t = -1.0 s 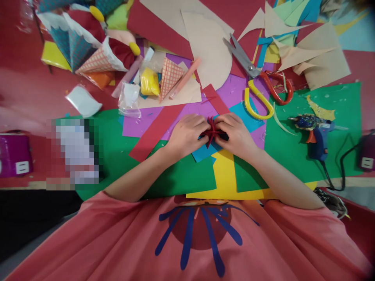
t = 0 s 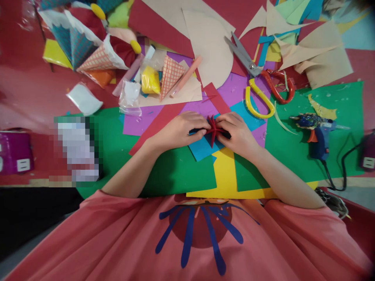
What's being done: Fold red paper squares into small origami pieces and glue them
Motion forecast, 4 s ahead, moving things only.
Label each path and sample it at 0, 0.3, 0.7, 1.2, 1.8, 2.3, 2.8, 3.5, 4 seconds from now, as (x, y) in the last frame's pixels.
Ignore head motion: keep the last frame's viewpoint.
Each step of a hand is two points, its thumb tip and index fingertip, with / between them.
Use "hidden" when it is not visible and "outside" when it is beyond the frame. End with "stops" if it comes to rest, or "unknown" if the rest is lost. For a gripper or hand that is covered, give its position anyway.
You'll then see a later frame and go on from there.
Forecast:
left hand: (207, 130)/(210, 133) (208, 132)/(210, 133) (209, 132)/(208, 134) (210, 131)/(209, 134) (213, 133)/(210, 136) (210, 133)/(210, 134) (209, 132)/(207, 134) (213, 134)/(206, 138) (217, 128)/(208, 136)
right hand: (216, 132)/(214, 133) (216, 132)/(213, 133) (215, 133)/(214, 134) (215, 133)/(216, 136) (216, 135)/(215, 136) (216, 134)/(214, 136) (215, 134)/(214, 135) (215, 135)/(218, 139) (218, 127)/(219, 135)

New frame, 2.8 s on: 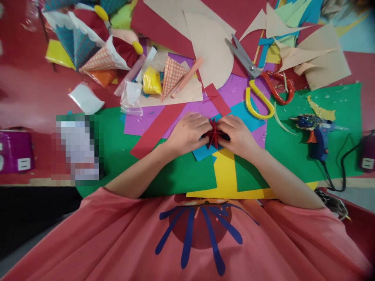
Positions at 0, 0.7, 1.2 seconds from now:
red folded paper origami piece: (214, 133) (217, 133) (220, 126)
left hand: (209, 132)/(208, 134) (214, 134)/(207, 138) (217, 128)/(209, 136)
right hand: (215, 134)/(214, 135) (215, 135)/(218, 139) (219, 127)/(220, 135)

